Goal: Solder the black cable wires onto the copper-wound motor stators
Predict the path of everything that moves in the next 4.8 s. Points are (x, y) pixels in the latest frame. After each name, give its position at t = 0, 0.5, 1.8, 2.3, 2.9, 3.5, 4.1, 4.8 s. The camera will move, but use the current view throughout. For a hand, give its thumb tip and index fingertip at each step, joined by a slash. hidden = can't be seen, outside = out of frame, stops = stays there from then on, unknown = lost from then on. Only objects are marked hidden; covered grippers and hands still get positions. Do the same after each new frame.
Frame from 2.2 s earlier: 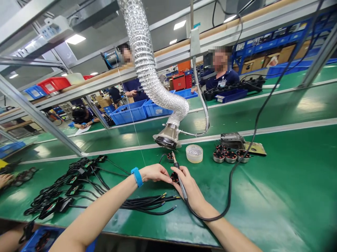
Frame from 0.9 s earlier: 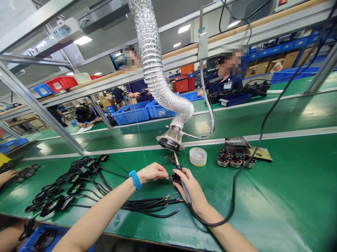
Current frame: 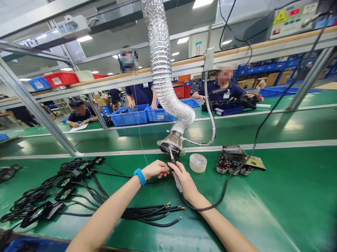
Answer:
soldering iron: (177, 179) (173, 179) hidden hidden (201, 201) (203, 200) (200, 195) (200, 195)
copper-wound motor stator: (171, 170) (168, 172) hidden hidden (188, 191) (191, 189) (189, 187) (189, 186)
black cable with controller module: (98, 184) (98, 184) (110, 198) (102, 192) (119, 184) (123, 188) (126, 187) (125, 185)
thin solder wire: (139, 126) (139, 120) (139, 133) (123, 120) (141, 125) (137, 124) (143, 122) (143, 125)
left hand: (172, 169)/(169, 174) (171, 167)/(168, 171) (162, 212)/(157, 213) (106, 187)/(106, 190) (139, 204)/(136, 200) (173, 213)/(163, 206) (185, 179)/(180, 185) (186, 179)/(181, 184)

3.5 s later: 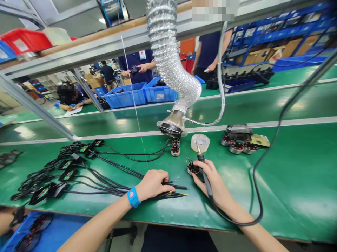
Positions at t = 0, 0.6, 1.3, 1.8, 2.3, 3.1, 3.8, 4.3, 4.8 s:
soldering iron: (206, 178) (203, 174) (203, 174) (202, 175) (201, 175) (202, 176) (204, 176) (204, 171) (195, 169)
copper-wound motor stator: (193, 169) (191, 167) (190, 166) (189, 165) (188, 164) (190, 167) (190, 167) (189, 164) (184, 164)
black cable with controller module: (124, 169) (127, 169) (126, 167) (117, 173) (121, 173) (127, 170) (126, 169) (125, 174) (117, 170)
thin solder wire: (134, 104) (141, 101) (140, 105) (152, 109) (145, 109) (143, 100) (143, 106) (143, 103) (154, 90)
left hand: (175, 189)/(165, 184) (188, 159)/(182, 165) (189, 159)/(183, 164) (196, 154)/(188, 158) (187, 163)/(182, 166) (190, 168)/(186, 171) (181, 180)/(176, 177) (177, 184)/(174, 180) (180, 163)/(179, 164)

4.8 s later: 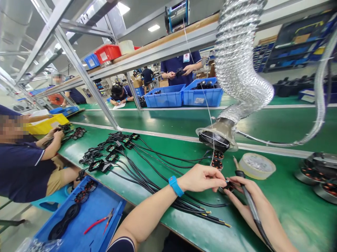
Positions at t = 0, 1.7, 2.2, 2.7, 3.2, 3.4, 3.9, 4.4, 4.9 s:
soldering iron: (250, 202) (249, 210) (241, 208) (239, 211) (259, 207) (252, 203) (285, 204) (278, 204) (277, 205)
thin solder wire: (203, 94) (188, 120) (186, 128) (184, 136) (185, 102) (189, 99) (184, 98) (184, 101) (184, 102)
left hand: (231, 187)/(227, 187) (228, 193)/(217, 185) unknown
right hand: (226, 189)/(231, 178) (225, 191)/(236, 183) (213, 196)/(225, 186) (219, 196)/(223, 184) (237, 190)/(239, 183) (235, 187)/(233, 178) (260, 184)/(246, 182) (250, 184)/(237, 182) (250, 184)/(236, 183)

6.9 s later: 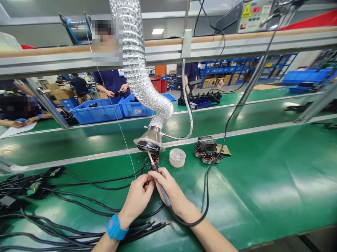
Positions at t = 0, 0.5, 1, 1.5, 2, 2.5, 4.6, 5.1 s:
soldering iron: (161, 185) (161, 184) (163, 187) (184, 182) (185, 186) (187, 185) hidden hidden
thin solder wire: (115, 115) (115, 114) (114, 112) (113, 113) (113, 112) (113, 110) (123, 121) (125, 117)
right hand: (158, 183)/(147, 173) (158, 181)/(147, 172) (158, 182)/(150, 173) (170, 174)/(167, 171) (171, 180)/(165, 183) (173, 178)/(167, 181) unknown

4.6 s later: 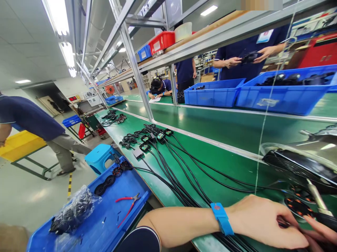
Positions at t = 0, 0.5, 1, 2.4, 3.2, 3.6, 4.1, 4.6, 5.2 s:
black cable with controller module: (190, 181) (189, 180) (185, 176) (196, 176) stops
thin solder wire: (266, 115) (274, 110) (291, 115) outside outside outside outside outside outside
left hand: (307, 242)/(300, 235) (301, 247)/(298, 236) (309, 242)/(303, 242) outside/(300, 248) outside outside outside/(304, 251) outside/(306, 251) outside

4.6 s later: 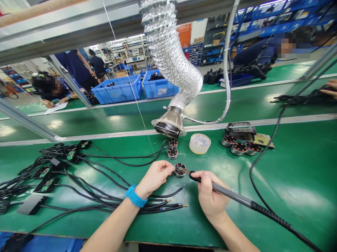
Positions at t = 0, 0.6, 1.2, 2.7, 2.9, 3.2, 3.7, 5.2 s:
soldering iron: (219, 188) (187, 180) (200, 181) (196, 181) (196, 181) (195, 180) (195, 179) (197, 181)
copper-wound motor stator: (180, 170) (180, 173) (190, 176) stops
black cable with controller module: (108, 177) (105, 178) (106, 177) (165, 180) (165, 180) (165, 180) hidden (163, 182)
thin solder wire: (133, 91) (140, 94) (148, 98) (148, 98) (148, 98) (148, 98) (186, 96) (178, 77)
left hand: (177, 166)/(173, 172) (179, 168)/(174, 175) (179, 172)/(173, 177) (161, 165)/(159, 170) (154, 164)/(155, 165) (163, 161)/(160, 160) (188, 170)/(174, 172) (184, 175)/(176, 177)
right hand: (203, 173)/(192, 175) (178, 178)/(175, 161) (189, 183)/(186, 168) (185, 186)/(186, 167) (184, 187)/(185, 167) (184, 188)/(184, 166) (183, 187)/(185, 165) (186, 188)/(186, 166)

